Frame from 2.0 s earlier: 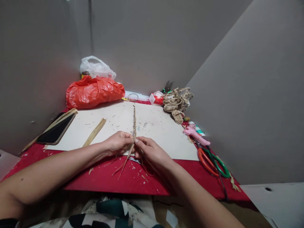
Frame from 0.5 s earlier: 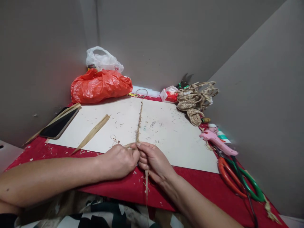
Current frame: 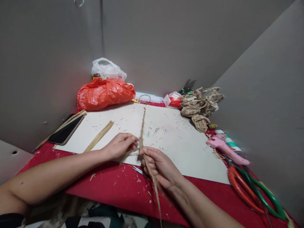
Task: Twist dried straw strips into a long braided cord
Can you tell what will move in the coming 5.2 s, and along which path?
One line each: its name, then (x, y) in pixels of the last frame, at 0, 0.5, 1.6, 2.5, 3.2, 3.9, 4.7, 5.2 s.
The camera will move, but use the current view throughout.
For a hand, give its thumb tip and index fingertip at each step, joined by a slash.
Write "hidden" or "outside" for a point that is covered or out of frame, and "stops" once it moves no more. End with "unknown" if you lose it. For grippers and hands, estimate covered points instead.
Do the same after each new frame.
left hand: (137, 138)/(139, 145) (139, 149)/(139, 157) (142, 151)/(137, 157) (144, 152)/(139, 157) (143, 150)/(140, 157) (142, 149)/(141, 157) (140, 161)/(141, 161) (142, 150)/(143, 156)
right hand: (142, 149)/(141, 154) (139, 150)/(140, 158) (136, 158)/(138, 170) (144, 155)/(149, 162) (137, 153)/(142, 163) (140, 147)/(148, 160) (137, 150)/(142, 161) (141, 149)/(143, 157)

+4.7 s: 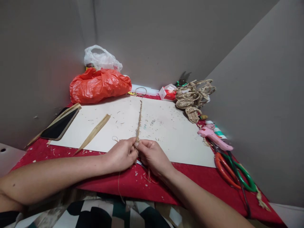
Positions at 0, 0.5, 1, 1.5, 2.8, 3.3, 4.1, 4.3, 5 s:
left hand: (137, 152)/(139, 152) (140, 142)/(141, 147) (142, 144)/(140, 152) (139, 145)/(136, 151) (143, 143)/(141, 152) (140, 142)/(137, 148) (131, 156)/(132, 156) (137, 168)/(135, 169) (139, 145)/(140, 153)
right hand: (135, 142)/(140, 152) (139, 141)/(140, 148) (139, 146)/(140, 154) (142, 149)/(145, 159) (139, 142)/(144, 156) (139, 145)/(143, 151) (137, 143)/(144, 154) (136, 144)/(136, 152) (140, 145)/(140, 154)

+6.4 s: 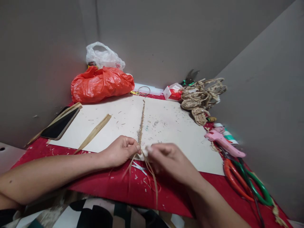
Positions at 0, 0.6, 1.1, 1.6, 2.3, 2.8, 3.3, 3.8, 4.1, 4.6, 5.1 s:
braided straw cord: (140, 133) (140, 134) (140, 133) (138, 132) (140, 131) (140, 131) (140, 131) (136, 127) (138, 119) (136, 101) (142, 108)
left hand: (143, 147)/(140, 156) (143, 148)/(140, 156) (143, 149)/(140, 162) (135, 154)/(132, 157) (131, 131)/(131, 139) (139, 148)/(135, 158) (142, 148)/(139, 152) (137, 136)/(133, 142) (137, 126)/(134, 131) (138, 106)/(135, 109) (143, 108)/(140, 114)
right hand: (146, 150)/(154, 166) (164, 132)/(159, 129) (138, 147)/(143, 164) (138, 144)/(143, 158) (140, 147)/(140, 155) (137, 149)/(138, 159) (138, 150)/(135, 157) (147, 127)/(144, 121) (142, 108)/(138, 107) (148, 97)/(148, 93) (146, 111)/(145, 114)

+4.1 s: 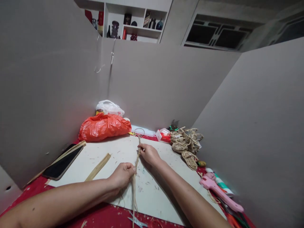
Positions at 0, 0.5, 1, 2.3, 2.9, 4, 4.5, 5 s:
braided straw cord: (137, 160) (136, 144) (141, 150) (141, 146) (142, 158) (144, 151) (143, 150) (143, 153)
left hand: (137, 168)/(134, 173) (137, 148)/(135, 150) (141, 150)/(139, 155) (143, 148)/(141, 152) (142, 155)/(141, 159) (140, 153)/(142, 157) (138, 157)/(143, 157) unknown
right hand: (141, 150)/(137, 147) (145, 141)/(145, 137) (144, 153)/(143, 156) (142, 151)/(142, 155) (139, 138)/(140, 138) (146, 151)/(149, 152) (146, 151)/(143, 149) (143, 153)/(144, 155)

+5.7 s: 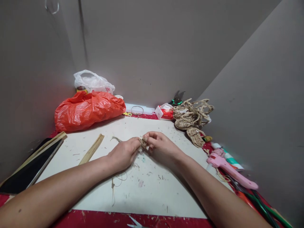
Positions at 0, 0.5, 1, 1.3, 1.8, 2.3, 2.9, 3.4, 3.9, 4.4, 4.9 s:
braided straw cord: (143, 143) (143, 142) (143, 147) (144, 145) (142, 139) (139, 125) (138, 127) (139, 127) stops
left hand: (137, 149)/(143, 151) (146, 148)/(141, 152) (141, 151)/(143, 152) (142, 148)/(143, 152) (142, 142)/(141, 146) (139, 125)/(141, 124) (138, 126)/(141, 127) (141, 124)/(138, 124) stops
right hand: (143, 140)/(145, 142) (146, 129)/(149, 133) (142, 140)/(143, 139) (145, 131)/(148, 134) (144, 125)/(147, 127) (139, 115)/(140, 115) (138, 118)/(140, 118) (138, 124)/(141, 127) (140, 128)/(141, 130) (141, 128)/(143, 128) (141, 129)/(144, 129)

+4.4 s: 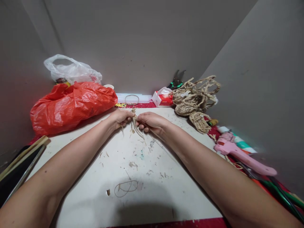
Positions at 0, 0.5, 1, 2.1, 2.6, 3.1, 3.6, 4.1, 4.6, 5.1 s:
flat dried straw strip: (79, 156) (79, 156) (79, 156) (79, 156) (79, 156) (79, 156) (79, 156) (60, 164) (108, 147) (129, 144)
left hand: (137, 115)/(132, 117) (136, 117)/(133, 118) (134, 116)/(134, 116) (135, 117)/(133, 118) (136, 117)/(130, 118) (135, 118)/(132, 121) (132, 84)/(130, 89) (92, 123)/(84, 122) (113, 124)/(110, 123) (132, 122)/(129, 123)

